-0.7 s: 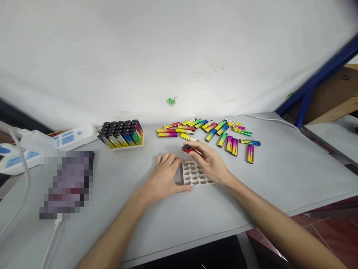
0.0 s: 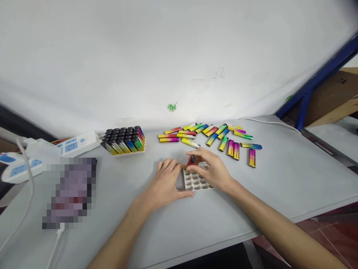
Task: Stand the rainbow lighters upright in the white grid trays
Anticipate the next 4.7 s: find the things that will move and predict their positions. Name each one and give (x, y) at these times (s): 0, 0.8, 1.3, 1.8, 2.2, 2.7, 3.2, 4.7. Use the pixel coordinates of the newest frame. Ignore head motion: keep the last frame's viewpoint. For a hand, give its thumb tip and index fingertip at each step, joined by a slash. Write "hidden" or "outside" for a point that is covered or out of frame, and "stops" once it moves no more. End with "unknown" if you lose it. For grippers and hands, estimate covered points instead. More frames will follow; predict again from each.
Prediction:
red and yellow lighter: (192, 161) (189, 163) (189, 162) (192, 164) (191, 164) (189, 164) (188, 164) (178, 163)
silver and yellow lighter: (190, 143) (190, 143) (190, 143) (190, 143) (190, 143) (190, 143) (190, 143) (212, 142)
left hand: (195, 195)/(186, 174) (193, 195)/(184, 174) (192, 195)/(184, 175) (196, 199)/(184, 177) (195, 196)/(187, 176) (194, 196)/(189, 174) (195, 196)/(186, 176) (188, 194)/(176, 175)
right hand: (188, 167)/(186, 156) (190, 166)/(182, 158) (191, 165)/(187, 156) (183, 171)/(189, 164) (185, 169)/(186, 160) (183, 170)/(182, 160) (183, 169)/(185, 163) (210, 139)/(207, 143)

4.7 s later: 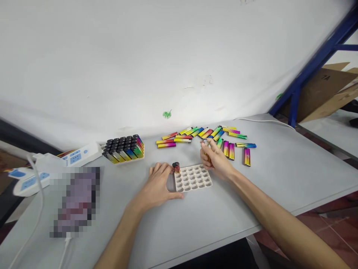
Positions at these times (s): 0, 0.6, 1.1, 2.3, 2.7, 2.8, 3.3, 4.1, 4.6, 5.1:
silver and yellow lighter: (205, 145) (211, 150) (212, 149) (177, 173) (174, 177) stops
magenta and yellow lighter: (232, 151) (232, 151) (232, 151) (232, 151) (232, 151) (232, 151) (230, 156) (227, 165) (201, 148) (207, 150)
left hand: (186, 196)/(175, 179) (186, 196)/(176, 177) (186, 196)/(175, 178) (187, 199)/(174, 182) (187, 200)/(177, 178) (187, 199)/(177, 178) (185, 195)/(174, 182) (182, 204)/(167, 197) (182, 202)/(167, 193) (184, 190)/(170, 179)
right hand: (202, 143)/(201, 147) (207, 142)/(211, 157) (210, 140)/(212, 156) (181, 174)/(179, 167) (178, 174)/(174, 170) (179, 174)/(174, 169) (220, 156)/(221, 149) (225, 170)/(223, 162) (198, 146)/(199, 146) unknown

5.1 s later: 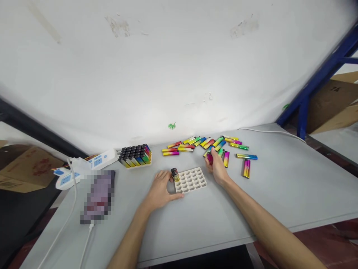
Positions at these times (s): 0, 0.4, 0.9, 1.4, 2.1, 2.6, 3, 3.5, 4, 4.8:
magenta and yellow lighter: (207, 160) (212, 161) (211, 162) (197, 164) (180, 184) (177, 183) stops
blue and yellow lighter: (208, 151) (208, 151) (208, 151) (208, 151) (208, 151) (208, 151) (207, 151) (204, 160) (205, 157) (201, 158)
left hand: (184, 195)/(172, 184) (183, 195)/(171, 186) (183, 197)/(172, 187) (184, 198)/(173, 186) (185, 198)/(174, 185) (181, 185)/(174, 185) stops

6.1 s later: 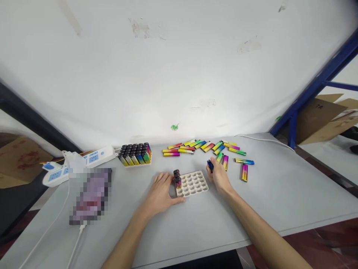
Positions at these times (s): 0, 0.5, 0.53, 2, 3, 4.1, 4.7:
blue and yellow lighter: (210, 166) (193, 176) (192, 178) (178, 187) stops
left hand: (186, 200)/(176, 186) (187, 200)/(177, 185) (187, 200)/(177, 185) (182, 191)/(176, 184) (180, 193)/(174, 186) stops
right hand: (211, 157)/(210, 172) (194, 174)/(192, 174) (193, 176)/(192, 175) (194, 172)/(194, 176) (192, 175)/(192, 179) stops

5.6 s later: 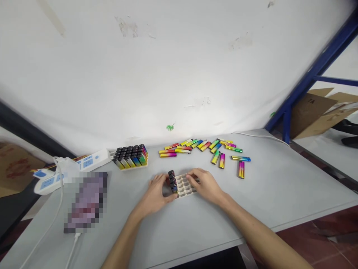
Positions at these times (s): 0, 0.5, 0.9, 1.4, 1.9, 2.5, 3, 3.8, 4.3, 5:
green and yellow lighter: (191, 142) (191, 142) (193, 142) (194, 141) (195, 149) (198, 162) (202, 167) (202, 167) (191, 170) (177, 190)
right hand: (188, 176)/(187, 179) (193, 167)/(193, 170) (189, 141)/(199, 139) (191, 140)/(195, 139) unknown

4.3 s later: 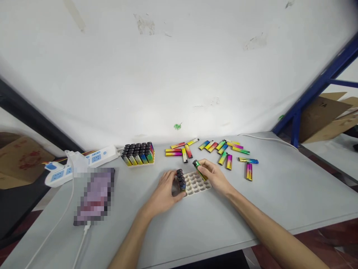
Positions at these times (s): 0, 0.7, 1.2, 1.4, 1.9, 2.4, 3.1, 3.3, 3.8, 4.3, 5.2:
green and yellow lighter: (200, 169) (186, 188) (186, 189) (183, 191) stops
magenta and yellow lighter: (174, 154) (174, 154) (174, 154) (174, 154) (174, 154) (174, 156) (204, 168) (209, 166) (210, 165) (210, 165) (186, 176)
left hand: (184, 192)/(181, 175) (179, 193)/(182, 177) (188, 196)/(183, 175) (188, 198)/(181, 170) (186, 194)/(181, 178) (185, 197)/(179, 180) (186, 196)/(182, 177) (186, 196)/(181, 177) (185, 196)/(181, 177) (185, 196)/(181, 178) (189, 205)/(181, 169)
right hand: (199, 166)/(198, 169) (187, 193)/(188, 186) (186, 196)/(186, 188) (190, 187)/(188, 182) (186, 158)/(186, 159) (177, 157)/(179, 155) (204, 158)/(202, 174) (208, 156)/(210, 174) (208, 156)/(210, 172) (209, 156)/(208, 173) (188, 178)/(186, 173)

